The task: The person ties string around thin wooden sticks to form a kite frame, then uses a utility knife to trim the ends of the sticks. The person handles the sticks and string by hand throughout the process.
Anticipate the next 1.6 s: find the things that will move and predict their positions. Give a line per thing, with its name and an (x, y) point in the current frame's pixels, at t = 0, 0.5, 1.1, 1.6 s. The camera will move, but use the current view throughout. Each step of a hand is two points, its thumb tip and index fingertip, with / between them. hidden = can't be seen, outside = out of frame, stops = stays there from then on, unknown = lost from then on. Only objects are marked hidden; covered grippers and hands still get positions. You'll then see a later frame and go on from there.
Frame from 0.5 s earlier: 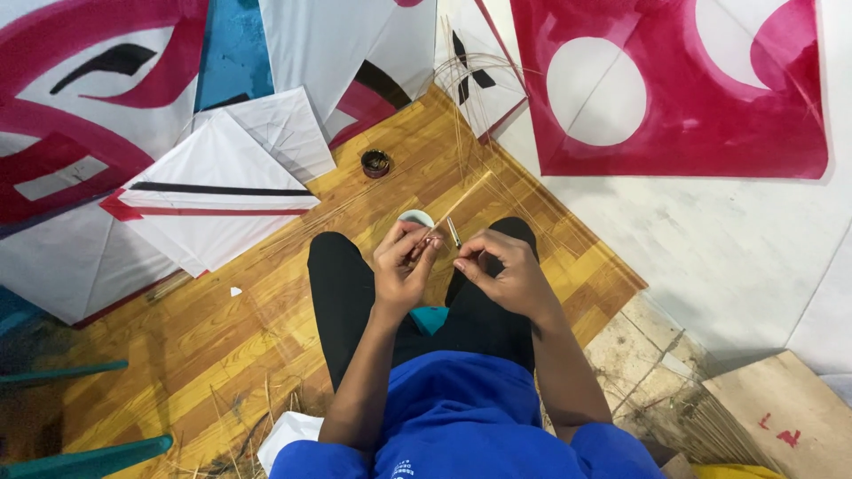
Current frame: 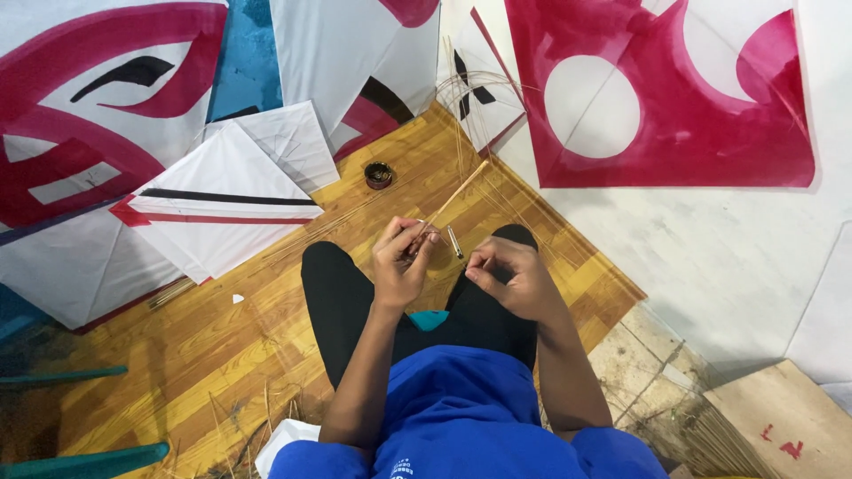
thin wooden stick: (421, 230) (432, 237) (437, 196) (432, 221)
left hand: (436, 230)/(438, 226) (444, 235)/(450, 226) (432, 202)/(447, 180) (426, 225)/(434, 214)
right hand: (467, 268)/(469, 268) (495, 235)/(491, 235) (502, 230)/(487, 207) (477, 228)/(476, 226)

